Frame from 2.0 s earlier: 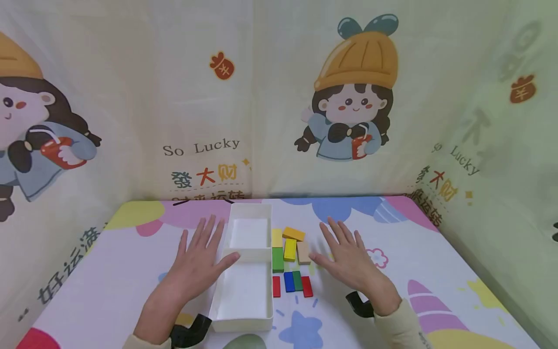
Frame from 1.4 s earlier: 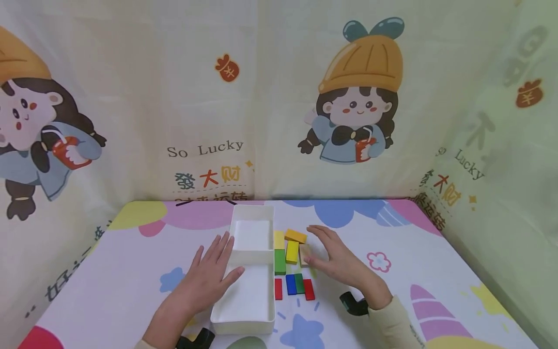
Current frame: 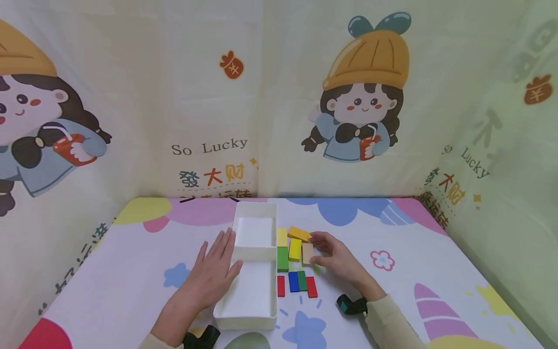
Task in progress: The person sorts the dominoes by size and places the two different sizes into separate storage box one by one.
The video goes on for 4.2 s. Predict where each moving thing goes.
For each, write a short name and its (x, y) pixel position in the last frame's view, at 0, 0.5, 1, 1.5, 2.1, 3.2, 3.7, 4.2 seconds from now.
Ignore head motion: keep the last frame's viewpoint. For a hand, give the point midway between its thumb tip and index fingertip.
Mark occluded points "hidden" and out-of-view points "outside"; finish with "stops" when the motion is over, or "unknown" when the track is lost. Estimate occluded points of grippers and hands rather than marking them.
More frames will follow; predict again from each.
natural wood domino: (308, 253) (307, 254) (308, 254) (309, 253) (311, 248) (301, 246) (296, 247) (276, 251)
right hand: (309, 248) (308, 254) (308, 253) (308, 254) (311, 247) (300, 247) (296, 248) (276, 248)

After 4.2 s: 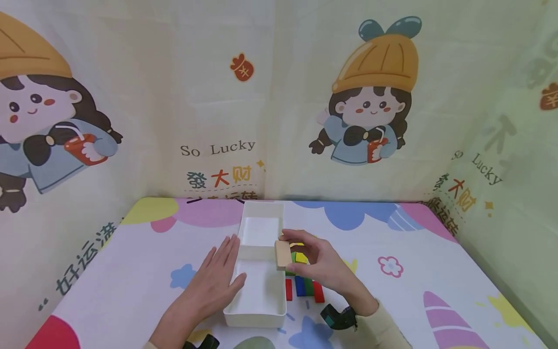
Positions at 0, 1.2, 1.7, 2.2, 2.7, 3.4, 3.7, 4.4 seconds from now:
natural wood domino: (283, 254) (254, 267) (250, 263) (246, 265) (248, 265) (243, 269) (244, 277) (242, 283)
right hand: (283, 250) (252, 267) (246, 264) (242, 268) (244, 266) (238, 274) (238, 279) (240, 284)

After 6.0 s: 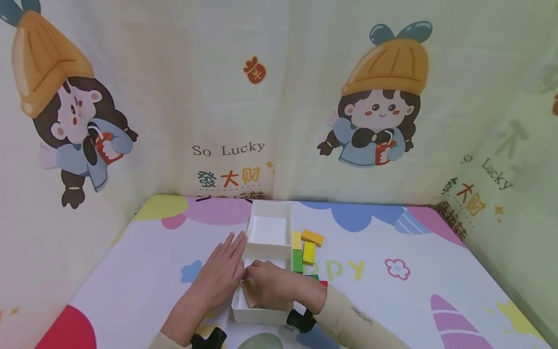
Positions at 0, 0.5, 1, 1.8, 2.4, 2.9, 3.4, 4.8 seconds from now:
natural wood domino: (249, 294) (248, 280) (252, 266) stops
right hand: (245, 296) (247, 283) (248, 272) (246, 271) (242, 270) (245, 268) (246, 271) (294, 244)

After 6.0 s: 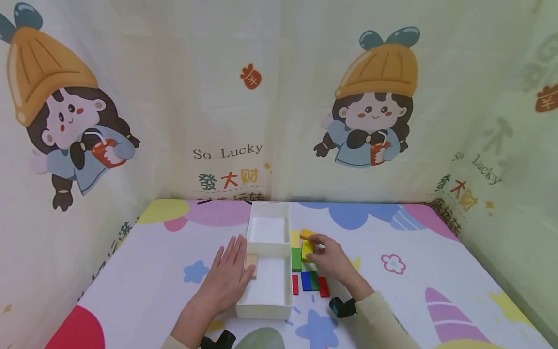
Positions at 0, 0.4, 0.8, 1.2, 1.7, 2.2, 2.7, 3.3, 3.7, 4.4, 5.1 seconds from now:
bright yellow domino: (308, 250) (308, 251) (308, 250) (307, 249) (308, 250) (310, 248) (311, 239) (308, 234) (300, 236) (271, 250) (263, 256)
right hand: (306, 250) (307, 252) (307, 253) (305, 250) (306, 250) (309, 247) (312, 240) (309, 235) (300, 238) (270, 252) (260, 257)

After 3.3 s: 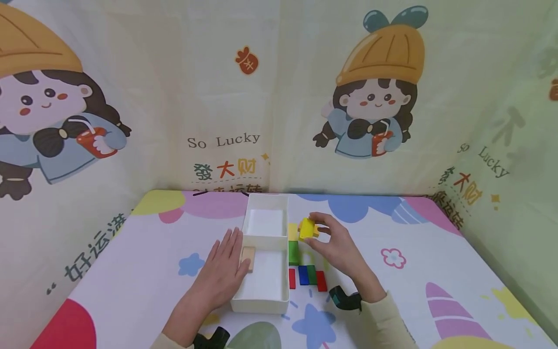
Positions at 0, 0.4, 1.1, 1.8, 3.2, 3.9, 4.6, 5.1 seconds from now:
bright yellow domino: (306, 229) (297, 231) (267, 246) (259, 252) (257, 260) stops
right hand: (307, 230) (298, 232) (266, 247) (256, 253) (252, 262) (252, 262) (251, 261) (268, 247)

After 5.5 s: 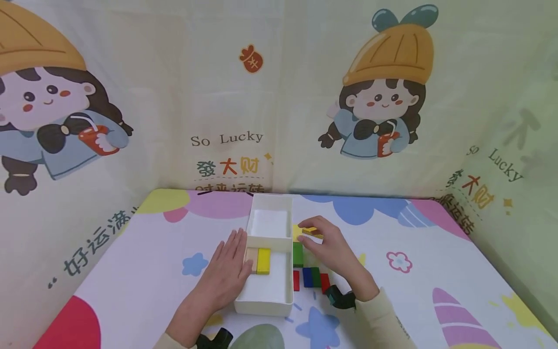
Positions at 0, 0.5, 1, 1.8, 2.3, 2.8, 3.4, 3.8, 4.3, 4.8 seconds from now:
orange domino: (313, 231) (314, 230) (313, 230) (312, 235) (311, 237) (313, 241) (315, 243) (316, 242) (316, 236) (314, 232)
right hand: (297, 236) (314, 232) (317, 233) (313, 236) (309, 237) (309, 241) (311, 243) (312, 240) (313, 235) (309, 232)

